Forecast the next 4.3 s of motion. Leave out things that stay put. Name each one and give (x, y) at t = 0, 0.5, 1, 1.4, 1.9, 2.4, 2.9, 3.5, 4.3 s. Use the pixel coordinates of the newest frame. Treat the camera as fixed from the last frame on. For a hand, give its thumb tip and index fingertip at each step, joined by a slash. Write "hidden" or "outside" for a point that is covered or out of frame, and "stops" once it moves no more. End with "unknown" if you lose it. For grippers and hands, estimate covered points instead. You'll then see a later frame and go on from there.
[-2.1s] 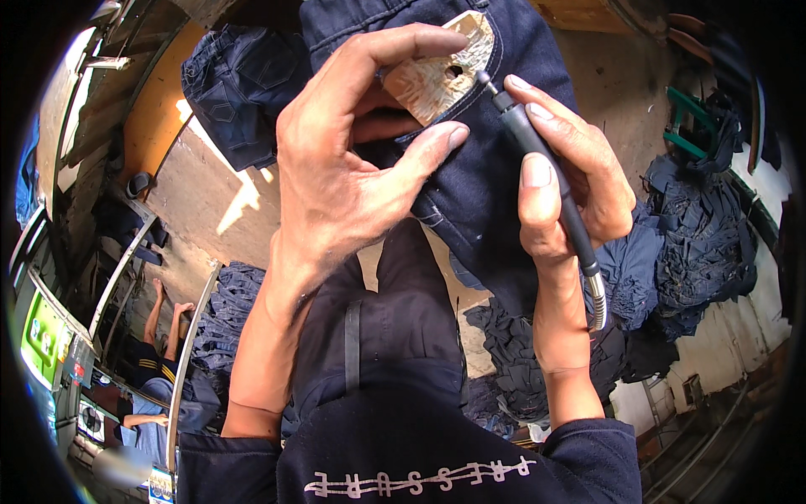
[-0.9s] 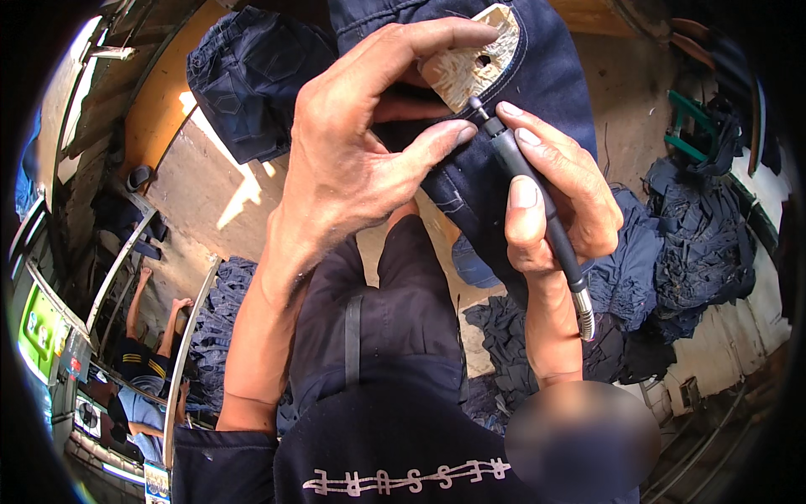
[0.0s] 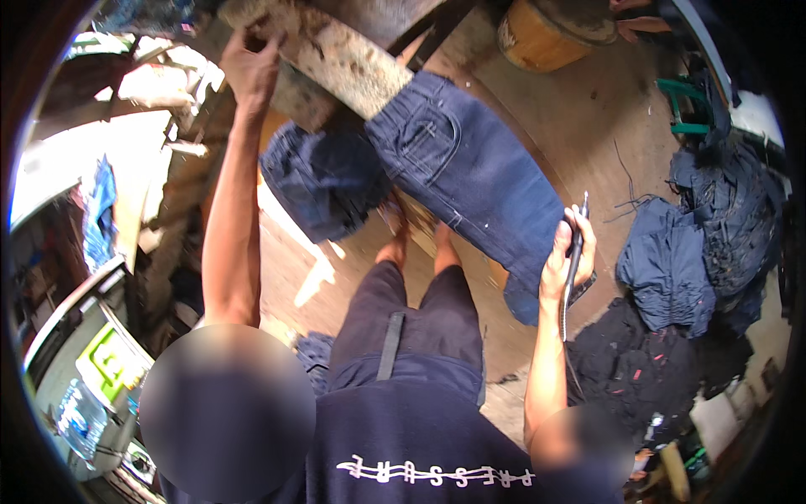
black rotary grinder handpiece: (576, 249) (563, 287) (544, 271) (500, 229) (515, 242) (581, 279) (547, 298) stops
small wooden pocket template: (262, 30) (282, 16) (282, 16) (282, 16) (282, 16) hidden hidden hidden hidden
dark blue denim shorts: (469, 170) (495, 180) (483, 181) (444, 147) (451, 151) (462, 174) (469, 194) (472, 202) (471, 204)
left hand: (283, 39)/(268, 23) (430, 146)/(398, 113) (404, 143)/(370, 136) (286, 103)/(252, 114) (365, 128)/(344, 110) (527, 257)/(485, 218) (503, 266)/(480, 235) stops
right hand: (560, 225)/(570, 216) (543, 260)/(571, 249) (520, 253)/(540, 238) (474, 221)/(487, 200) (496, 226)/(499, 212) (576, 265)/(573, 247) (538, 285)/(537, 273) (535, 286)/(535, 272) (540, 281)/(542, 271)

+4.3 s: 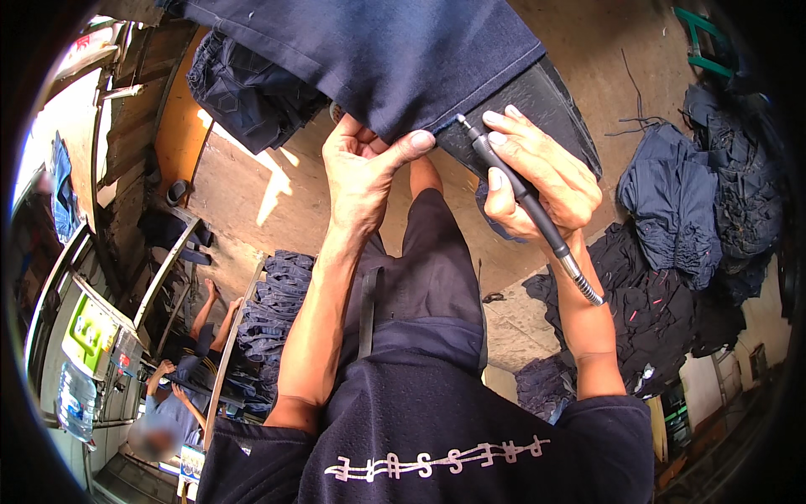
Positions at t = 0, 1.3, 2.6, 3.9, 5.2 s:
black rotary grinder handpiece: (518, 192) (507, 201) (520, 189) (536, 171) (547, 183)
left hand: (426, 136)/(394, 95) (414, 120)/(405, 104) (412, 122)/(405, 105) stops
right hand: (496, 161)/(496, 139) (488, 177)/(481, 150) (502, 160)/(501, 136) (528, 148)/(529, 112) (537, 152)/(540, 120)

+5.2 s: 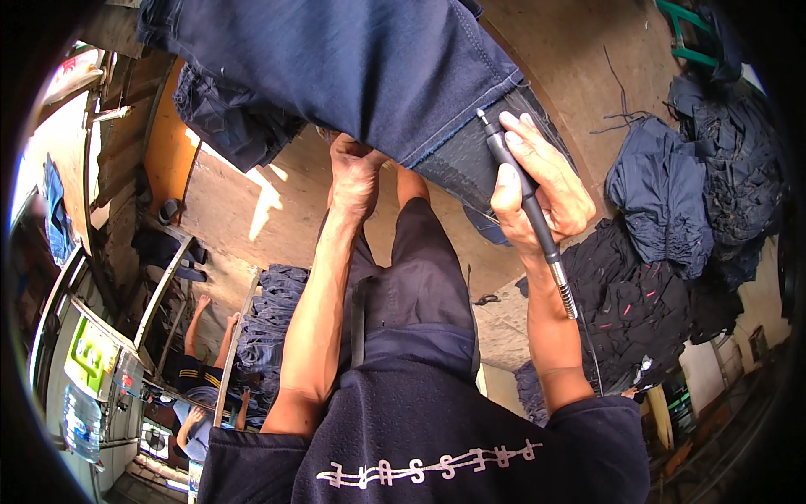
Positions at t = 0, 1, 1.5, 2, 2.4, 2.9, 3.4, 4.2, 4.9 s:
black rotary grinder handpiece: (521, 189) (532, 119) (577, 143) (532, 200) (614, 150) (536, 109) (456, 37) (366, 95) (366, 88)
dark blue denim shorts: (359, 69) (342, 12) (330, 27) (382, 55) (463, 76) (398, 45) (357, 28) (328, 12) (329, 13)
left hand: (392, 138)/(382, 116) outside (181, 5)/outside (218, 57)/(199, 46) outside (327, 17)/outside (329, 53)/outside (297, 59)/outside (300, 63)/outside
right hand: (511, 160)/(511, 129) (502, 77)/(533, 58) (540, 111)/(576, 89) (516, 173)/(524, 166) (603, 117)/(623, 111) (483, 71)/(520, 49) (429, 22)/outside (349, 77)/(332, 50) (352, 71)/(338, 46)

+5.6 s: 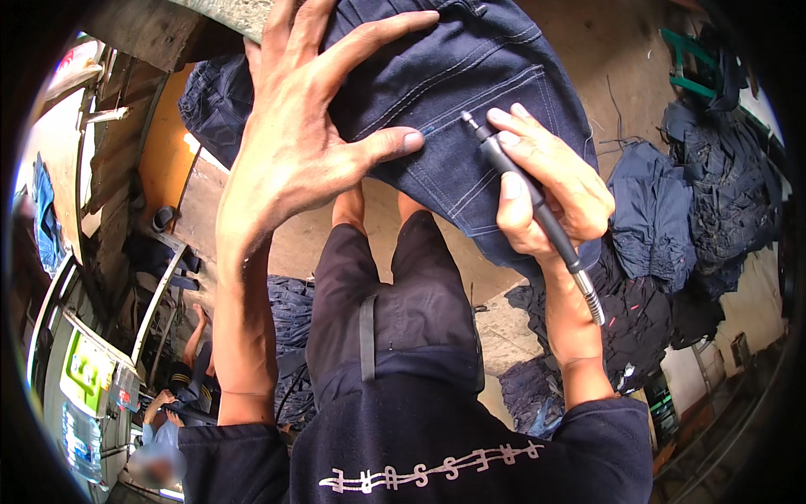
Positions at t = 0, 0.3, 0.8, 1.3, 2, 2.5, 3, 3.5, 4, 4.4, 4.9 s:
black rotary grinder handpiece: (524, 192) (521, 191) (529, 186) (545, 179) (554, 179) (561, 175) (571, 175) (595, 251) (625, 285) (608, 257) (569, 224)
dark blue denim shorts: (460, 107) (460, 106) (458, 104) (458, 103) (464, 101) (464, 106) (463, 112) (485, 143) (565, 235) (540, 208) (472, 133)
right hand: (514, 166)/(508, 125) (508, 166)/(503, 126) (519, 163)/(513, 123) (537, 150)/(532, 113) (545, 143)/(544, 108) (543, 134)/(553, 103) (568, 144)/(564, 107) (577, 220)/(601, 214) (637, 259)/(640, 261) (582, 234)/(606, 228) (533, 208)/(542, 180)

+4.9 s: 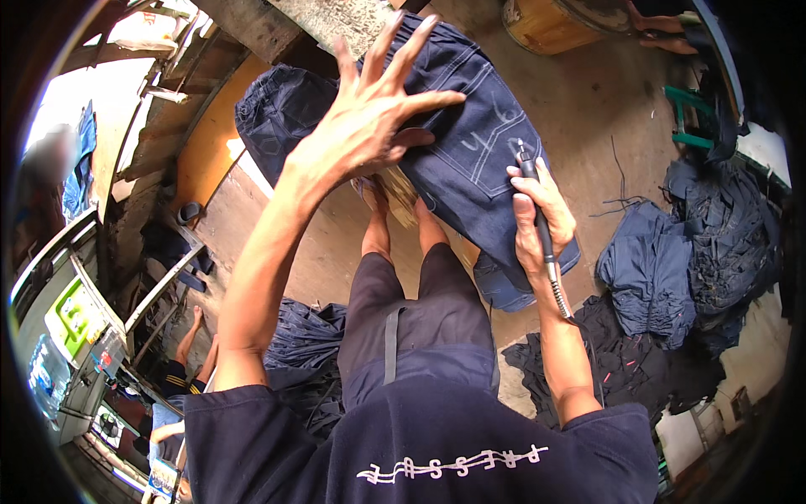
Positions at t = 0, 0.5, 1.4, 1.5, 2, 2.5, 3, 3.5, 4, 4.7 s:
black rotary grinder handpiece: (538, 208) (533, 163) (481, 173) (481, 173) (484, 167) (511, 135) (504, 143) (509, 138) (522, 124) (523, 127)
dark blue denim shorts: (466, 139) (455, 130) (456, 120) (457, 121) (455, 126) (453, 131) (454, 130) (456, 124) (457, 119) hidden
left hand: (429, 136)/(463, 96) (423, 126)/(469, 86) (411, 136)/(466, 69) (415, 136)/(473, 68) unknown
right hand: (509, 195)/(516, 175) (516, 149)/(516, 120) (463, 159)/(456, 136) (462, 158)/(456, 135) (466, 152)/(461, 127) (498, 121)/(490, 96) (487, 129)/(481, 106) (493, 121)/(488, 99) (511, 112)/(500, 88) (509, 107)/(500, 85)

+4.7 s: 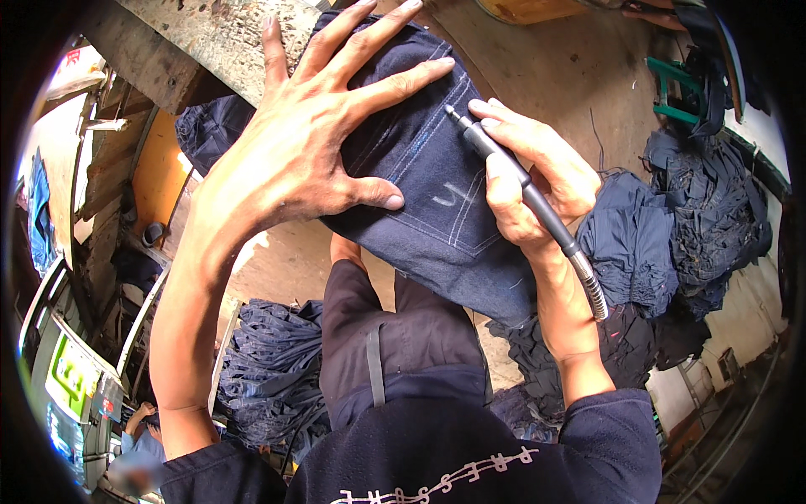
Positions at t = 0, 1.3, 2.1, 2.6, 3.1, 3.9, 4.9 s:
black rotary grinder handpiece: (520, 186) (611, 217) (557, 343) (501, 371) (456, 378) (516, 351) (482, 344)
dark blue denim shorts: hidden (448, 198) (527, 307) (401, 318) (232, 160) (260, 105) (260, 105)
dark blue denim shorts: (473, 287) (473, 287) (473, 287) (473, 287) (473, 287) (511, 258) (449, 355)
right hand: (501, 153)/(490, 120) (632, 199)/(599, 159) (574, 332)/(576, 327) (504, 350)/(511, 348) (453, 357)/(460, 352) (520, 342)/(516, 336) (469, 316)/(495, 315)

